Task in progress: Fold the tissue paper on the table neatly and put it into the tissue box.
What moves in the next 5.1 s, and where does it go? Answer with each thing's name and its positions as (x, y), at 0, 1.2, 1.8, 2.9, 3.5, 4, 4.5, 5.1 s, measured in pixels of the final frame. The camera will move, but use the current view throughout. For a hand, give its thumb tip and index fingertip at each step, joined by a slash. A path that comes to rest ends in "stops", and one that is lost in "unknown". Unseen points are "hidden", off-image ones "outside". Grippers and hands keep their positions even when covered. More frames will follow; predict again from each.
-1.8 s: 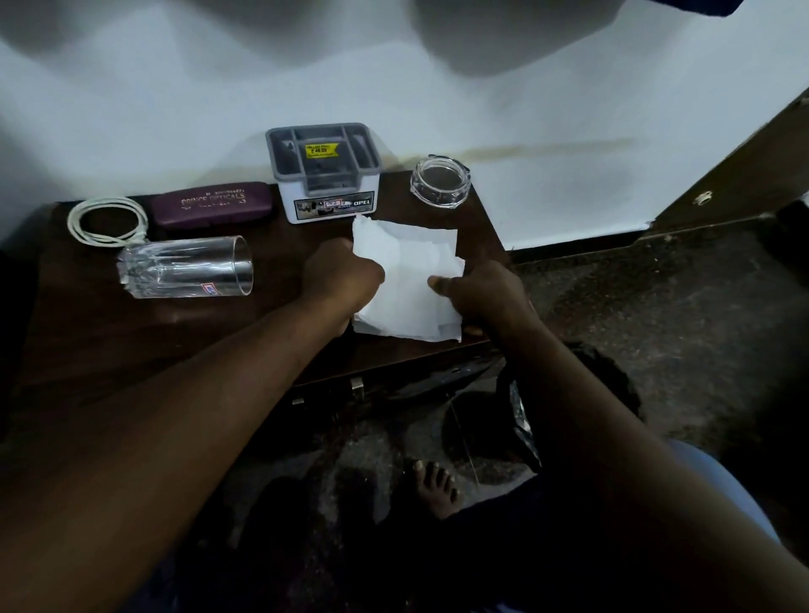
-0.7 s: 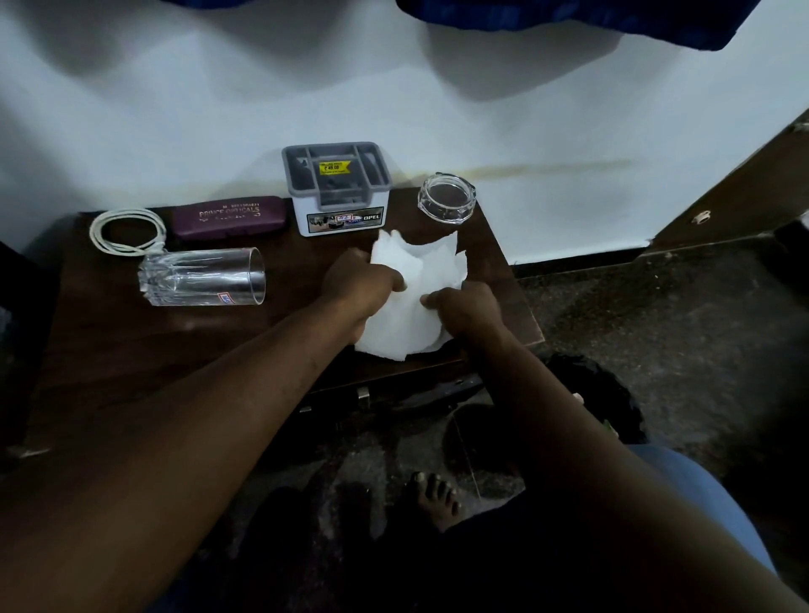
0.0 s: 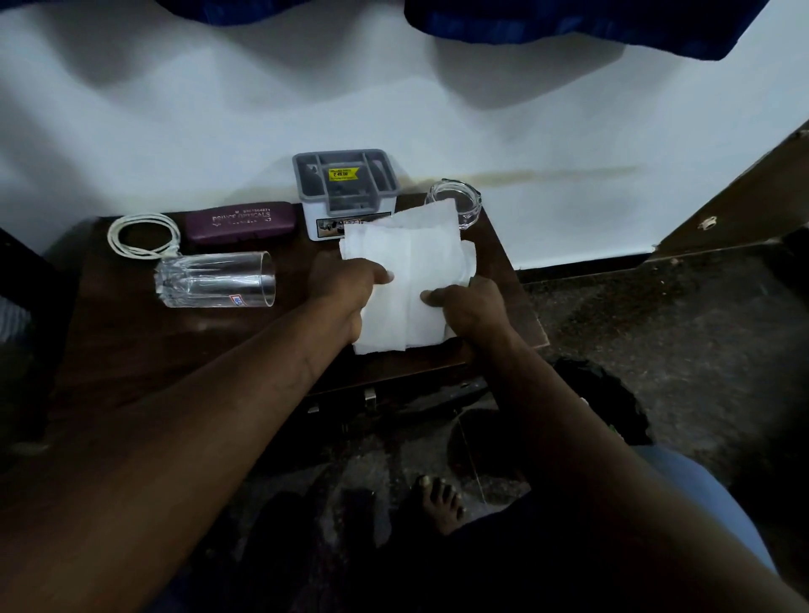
white tissue paper stack: (408, 278) (409, 225) (398, 251) (400, 249) (359, 259) (299, 265) (235, 229) (264, 233)
left hand: (398, 281)/(370, 265) (388, 235)/(370, 217) (397, 248)/(370, 226) (389, 254)/(363, 239) (352, 254)/(336, 242) (281, 249)/(269, 246) (172, 170)/(252, 198) (250, 167)/(280, 189)
right hand: (425, 295)/(441, 288) (402, 265)/(419, 251) (412, 255)/(423, 248) (409, 274)/(422, 263) (372, 251)/(381, 235) (321, 229)/(331, 238) (224, 238)/(232, 221) (267, 218)/(273, 214)

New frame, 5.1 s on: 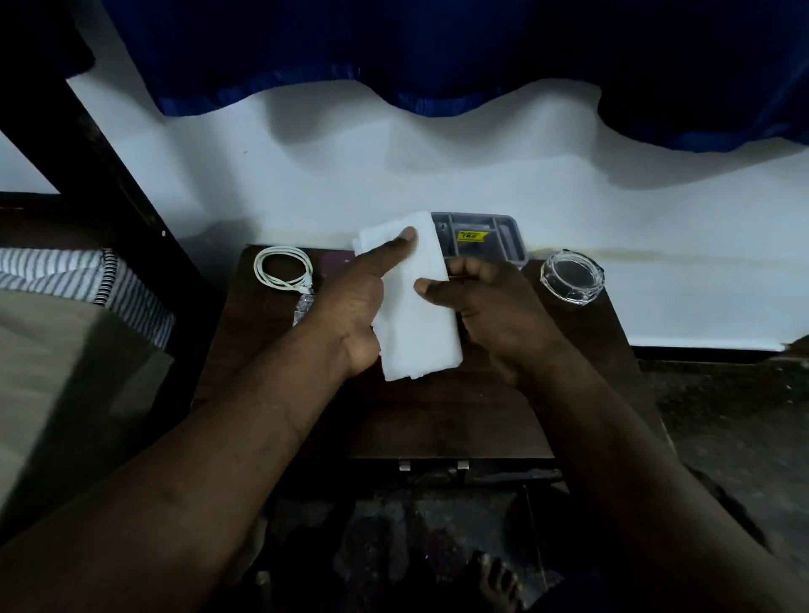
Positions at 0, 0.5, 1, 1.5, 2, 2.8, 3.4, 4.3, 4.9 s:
white tissue paper stack: (412, 297) (452, 292) (466, 298) (474, 293) (456, 272) (462, 220) (482, 176) (492, 177) (487, 180)
left hand: (418, 238)/(432, 257) (428, 240)/(447, 253) (457, 258)/(466, 266) (451, 247)/(472, 267) (443, 238)/(455, 238) (449, 251)/(457, 239) (458, 211)/(446, 209) (463, 210)/(456, 205) (468, 206)/(453, 201)
right hand: (420, 285)/(423, 281) (446, 282)/(450, 268) (458, 283)/(467, 268) (469, 263)/(466, 257) (457, 285)/(460, 267) (472, 261)/(478, 245) (486, 209)/(502, 203) (493, 215)/(508, 210) (496, 207)/(507, 196)

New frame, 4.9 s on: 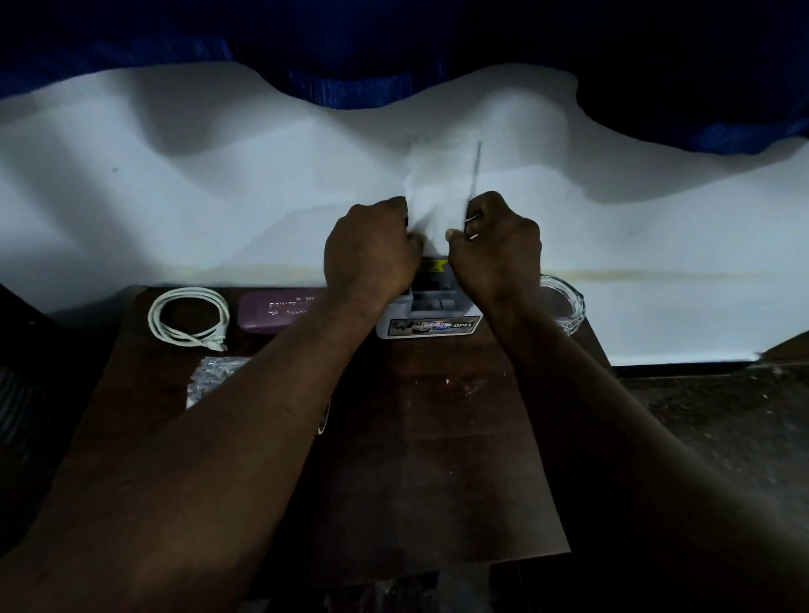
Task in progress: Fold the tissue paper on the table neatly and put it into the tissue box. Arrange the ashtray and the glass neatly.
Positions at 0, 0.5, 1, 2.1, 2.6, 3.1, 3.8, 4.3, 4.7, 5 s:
white tissue paper stack: (440, 200) (439, 201) (438, 219) stops
round clear glass ashtray: (560, 305) (560, 305) (560, 305) (560, 305) (560, 305) (560, 305) (560, 305) (548, 306) (516, 334) (527, 317)
left hand: (419, 230)/(402, 226) (424, 218)/(394, 239) (416, 223)/(397, 238) (412, 203)/(376, 187) (440, 296)/(426, 285) (450, 448)/(451, 409) (480, 400)/(476, 329) (482, 404)/(486, 323) (488, 409)/(481, 322) (489, 405)/(480, 321)
right hand: (454, 231)/(466, 217) (454, 224)/(468, 223) (456, 226)/(466, 236) (463, 261)/(488, 241) (464, 317)/(489, 286) (463, 459)/(466, 425) (500, 345)/(505, 340) (505, 353)/(538, 301) (494, 351)/(538, 317) (509, 312)/(523, 321)

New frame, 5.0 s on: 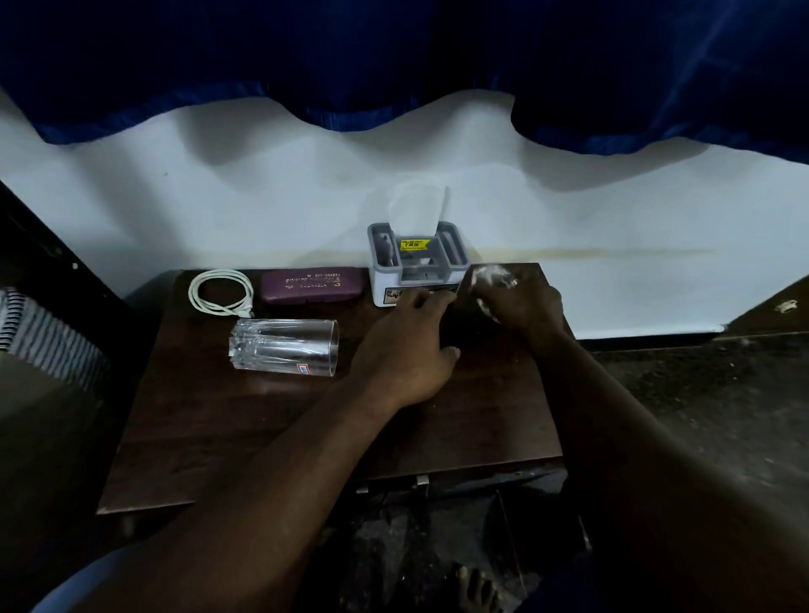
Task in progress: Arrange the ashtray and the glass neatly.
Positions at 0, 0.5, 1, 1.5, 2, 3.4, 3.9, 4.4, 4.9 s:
clear drinking glass: (284, 346) (284, 346) (284, 346) (284, 346) (295, 356) (499, 282) (528, 250) (515, 251) (507, 249)
left hand: (460, 346)/(453, 284) (464, 355)/(459, 290) (465, 363)/(464, 298) (451, 363)/(452, 302) (311, 393)/(334, 316) (483, 285)/(504, 329) (495, 331)/(471, 298) (483, 325)/(457, 291) (480, 326)/(457, 293)
right hand: (479, 280)/(494, 289) (515, 280)/(500, 284) (515, 296)/(514, 303) (514, 284)/(518, 301) (406, 335)/(422, 340) (494, 281)/(517, 243) (498, 264)/(550, 232) (490, 261)/(535, 233) (488, 259)/(549, 223)

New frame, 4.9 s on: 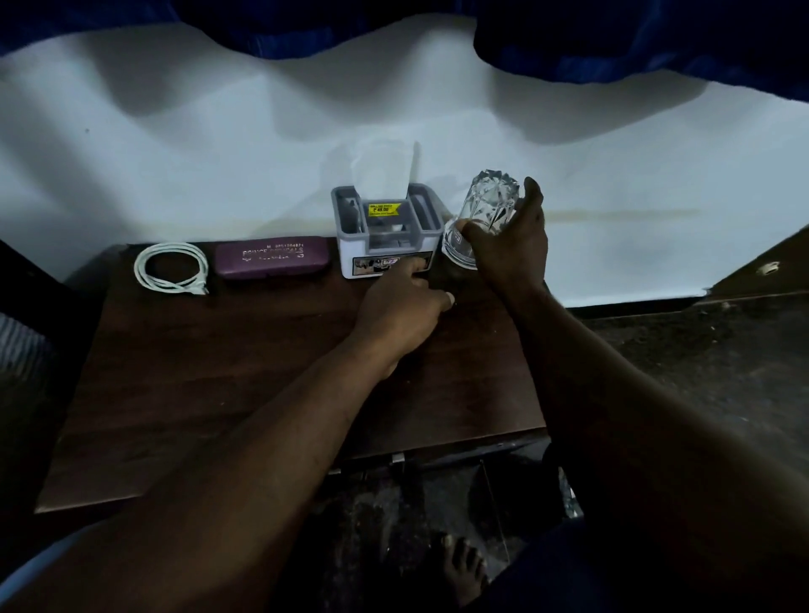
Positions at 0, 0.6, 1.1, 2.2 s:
left hand: (454, 295)/(430, 260) (454, 298)/(432, 256) (378, 395)/(374, 323) (321, 307)/(325, 270)
right hand: (464, 222)/(529, 181) (469, 253)/(491, 238) (396, 388)/(395, 361) (337, 311)/(344, 301)

